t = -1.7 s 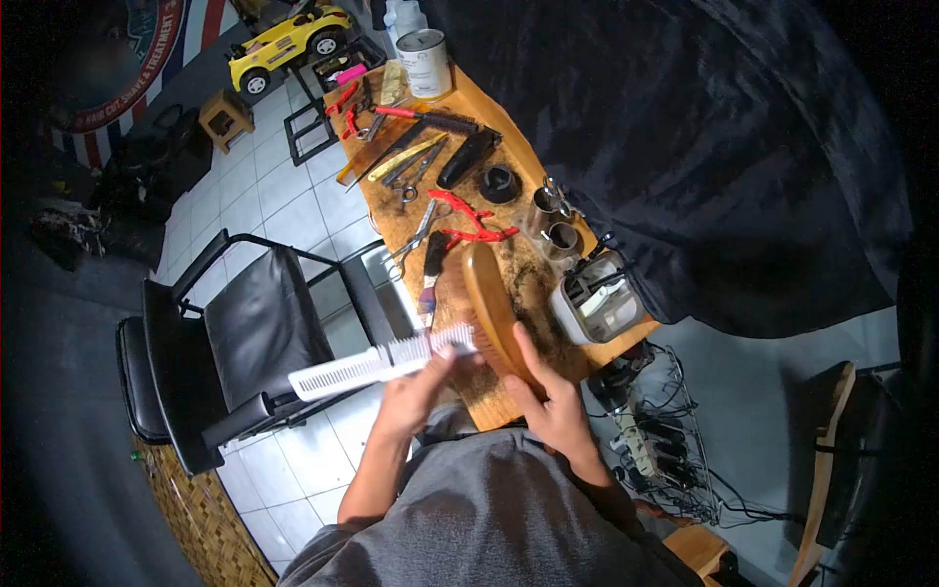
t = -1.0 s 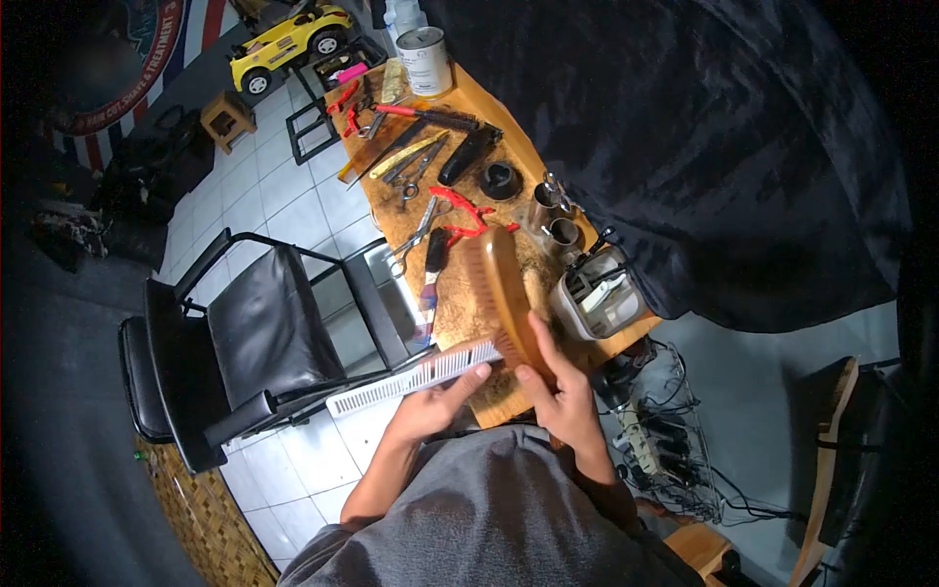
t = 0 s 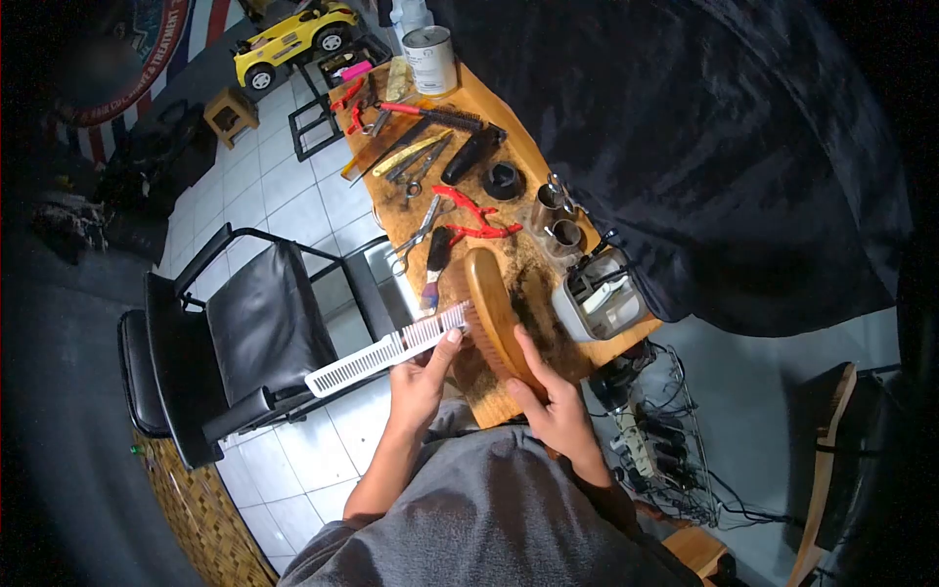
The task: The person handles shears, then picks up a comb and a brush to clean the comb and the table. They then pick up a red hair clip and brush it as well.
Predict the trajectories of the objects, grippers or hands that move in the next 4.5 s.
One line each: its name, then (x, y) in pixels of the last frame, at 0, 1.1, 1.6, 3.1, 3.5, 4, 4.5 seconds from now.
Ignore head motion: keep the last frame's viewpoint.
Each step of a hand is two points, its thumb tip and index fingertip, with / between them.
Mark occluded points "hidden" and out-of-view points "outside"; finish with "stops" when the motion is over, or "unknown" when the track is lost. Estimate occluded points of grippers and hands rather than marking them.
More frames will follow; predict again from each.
white comb: (393, 348) (392, 330) (409, 308) (423, 288) (441, 291) (495, 331) (453, 318)
large wooden brush: (494, 318) (482, 315) (478, 311) (474, 325) (498, 309) (544, 250) (471, 315)
left hand: (458, 335)/(457, 325) (453, 334)/(466, 328) (455, 336)/(457, 320) (445, 332)/(439, 299) (448, 332)/(448, 295) (479, 363)/(497, 340) (422, 339)/(457, 337)
right hand: (513, 385)/(519, 330) (510, 382)/(515, 330) (506, 384)/(513, 333) (508, 393)/(509, 349) (522, 377)/(526, 333) (547, 320)/(565, 274) (507, 374)/(505, 326)

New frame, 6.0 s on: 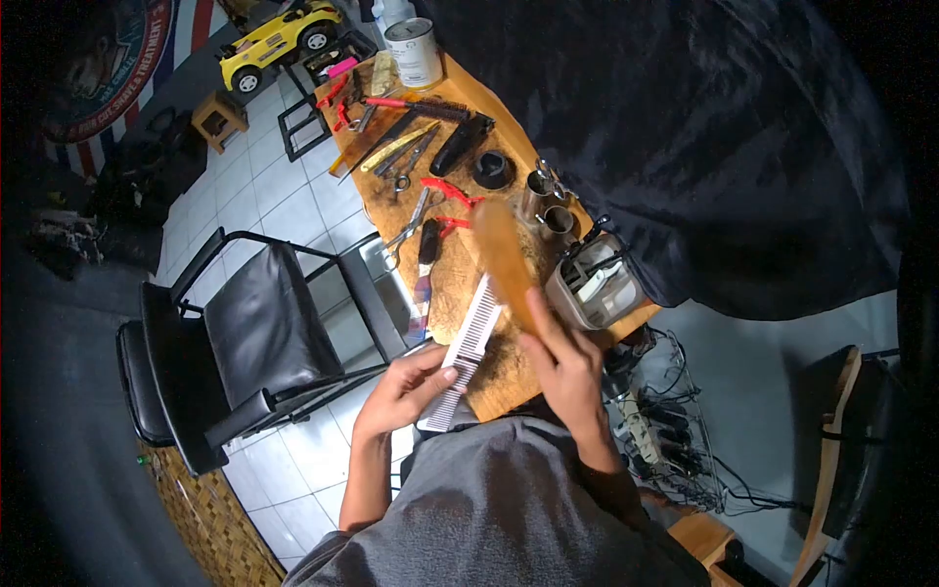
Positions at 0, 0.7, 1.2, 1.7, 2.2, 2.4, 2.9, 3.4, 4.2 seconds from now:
white comb: (467, 348) (456, 330) (452, 351) (531, 404) (535, 257) (549, 202) (606, 219) (613, 224) (597, 238)
large wooden brush: (506, 267) (447, 321) (429, 379) (651, 343) (698, 346) (691, 355) (668, 349) (672, 346) (578, 372)
left hand: (454, 373)/(469, 358) (441, 343)/(473, 323) (441, 372)/(452, 365) (503, 403)/(511, 393) (553, 276)/(552, 258) (575, 211)/(567, 184) (622, 231)/(626, 212) (622, 228)/(618, 194) (525, 352)/(516, 342)
right hand: (521, 339)/(533, 290) (491, 376)/(488, 333) (478, 427)/(468, 390) (568, 404)/(603, 376) (626, 365)/(635, 354) (619, 365)/(634, 361) (609, 359)/(626, 365) (618, 352)/(631, 359) (557, 409)/(580, 402)

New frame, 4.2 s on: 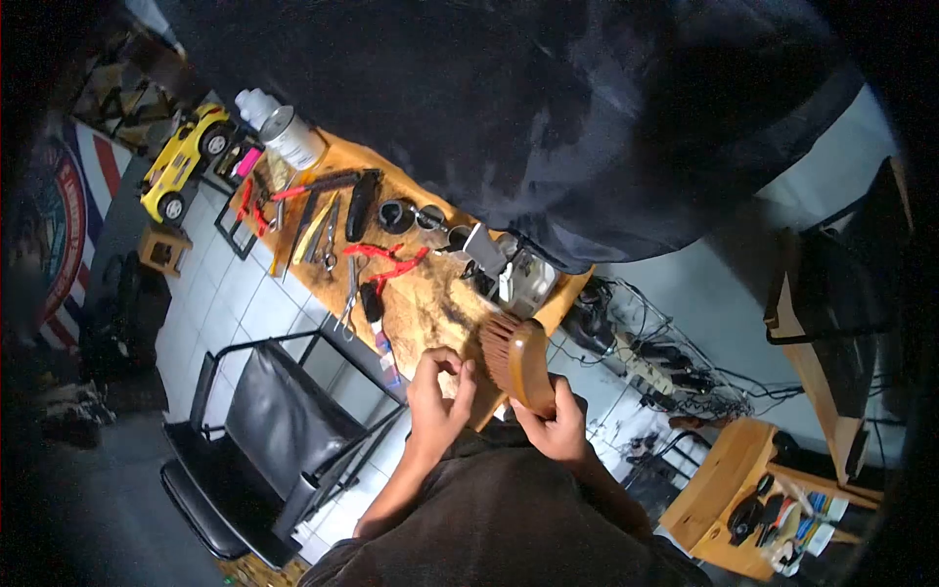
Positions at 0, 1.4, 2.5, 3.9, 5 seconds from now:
large wooden brush: (521, 364) (411, 353) (425, 298) (348, 355) (356, 378)
red hair clip: (401, 269) (401, 269) (381, 265) (379, 342) (357, 333)
left hand: (468, 367)/(456, 362) (347, 351)/(341, 342) (370, 280)/(367, 258) (349, 348)/(332, 327) (356, 324)/(380, 309)
right hand: (515, 402)/(533, 388) (399, 395)/(420, 385) (416, 341)/(437, 331) (357, 410)/(383, 378) (372, 424)/(386, 385)

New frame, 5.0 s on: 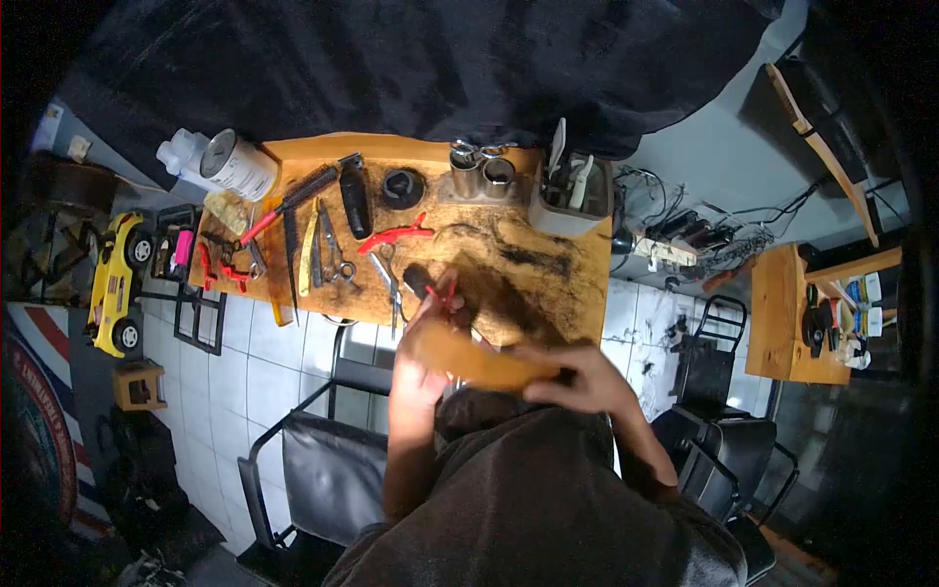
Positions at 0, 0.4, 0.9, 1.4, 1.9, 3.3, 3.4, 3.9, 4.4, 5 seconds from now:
large wooden brush: (477, 362) (521, 257) (483, 304) (465, 378) (471, 409) (465, 359) (478, 336) (480, 409) (551, 402) (589, 310)
red hair clip: (445, 314) (456, 344) (446, 348) (451, 320) (451, 320) (436, 386) (437, 398) (466, 391) (523, 339) (548, 300)
left hand: (433, 309)/(445, 283) (444, 314)/(461, 297) (439, 305)/(450, 289) (440, 301)/(457, 284) (431, 300)/(452, 274) (419, 352)/(436, 333) (429, 361)/(446, 347) (454, 372)/(461, 344) (508, 332)/(503, 307) (545, 313)/(526, 284)
right hand: (527, 400)/(514, 350) (544, 309)/(553, 277) (523, 351)/(531, 316) (515, 399)/(512, 358) (524, 424)/(509, 382) (507, 395)/(516, 353) (514, 380)/(527, 341) (521, 439)/(522, 402) (591, 422)/(582, 382) (631, 339)/(621, 299)

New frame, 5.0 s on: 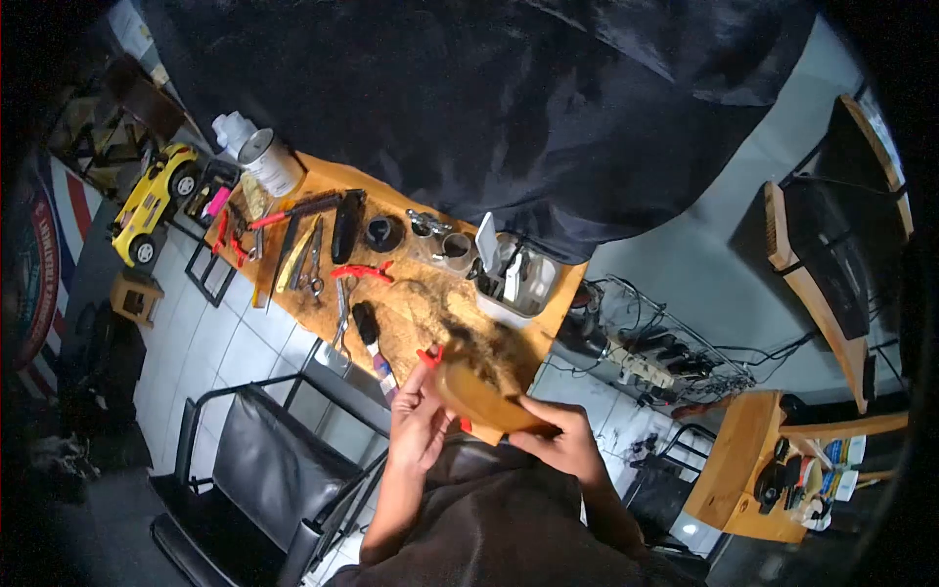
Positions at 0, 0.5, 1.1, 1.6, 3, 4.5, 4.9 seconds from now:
large wooden brush: (481, 396) (472, 329) (450, 332) (459, 350) (462, 335) (473, 317) (455, 356)
red hair clip: (437, 373) (463, 384) (470, 389) hidden (480, 405) (474, 386) (459, 397)
left hand: (439, 383)/(437, 353) (461, 383)/(446, 356) (450, 369)/(452, 349) (447, 373)/(453, 359) (474, 403)/(480, 379) (474, 398)/(479, 369) (451, 381)/(456, 370)
right hand: (513, 437)/(519, 397) (499, 389)/(508, 341) (477, 388)/(478, 333) (499, 403)/(491, 362) (496, 387)/(494, 342) (502, 374)/(503, 333) (497, 402)/(490, 364)

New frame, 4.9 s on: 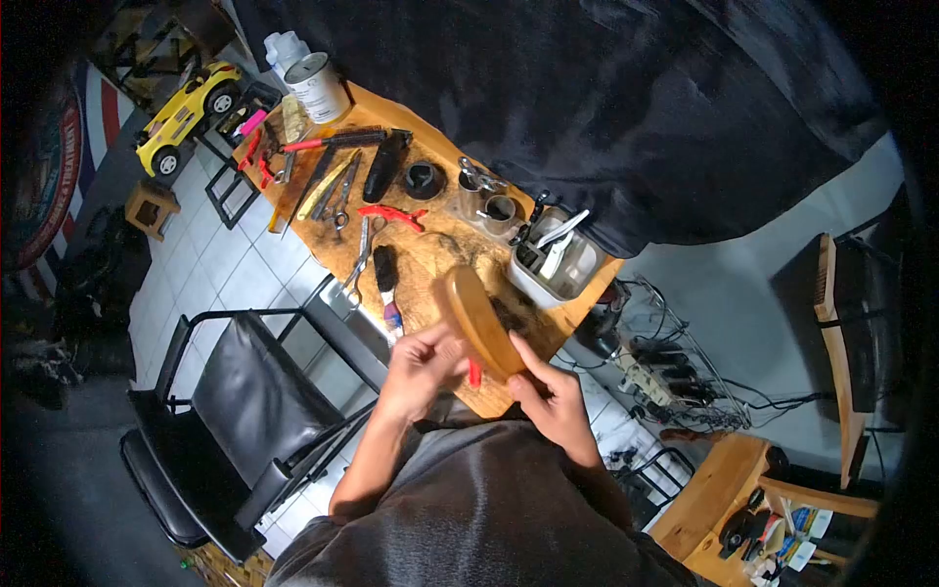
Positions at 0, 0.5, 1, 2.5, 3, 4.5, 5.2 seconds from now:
large wooden brush: (478, 323) (475, 325) (496, 301) (466, 332) (476, 317) (467, 333) (487, 302)
red hair clip: (472, 367) (417, 299) (457, 327) (431, 330) (429, 318) (458, 372) (480, 361)
left hand: (467, 349)/(475, 338) (435, 319)/(437, 291) (457, 340)/(471, 316) (447, 344)/(453, 330) (437, 326)/(442, 303) (459, 364)/(468, 356) (469, 372)/(472, 346)
right hand: (511, 382)/(513, 339) (513, 384)/(515, 342) (526, 369)/(528, 325) (506, 389)/(502, 350) (513, 376)/(512, 332) (505, 384)/(504, 344) (521, 363)/(519, 321)

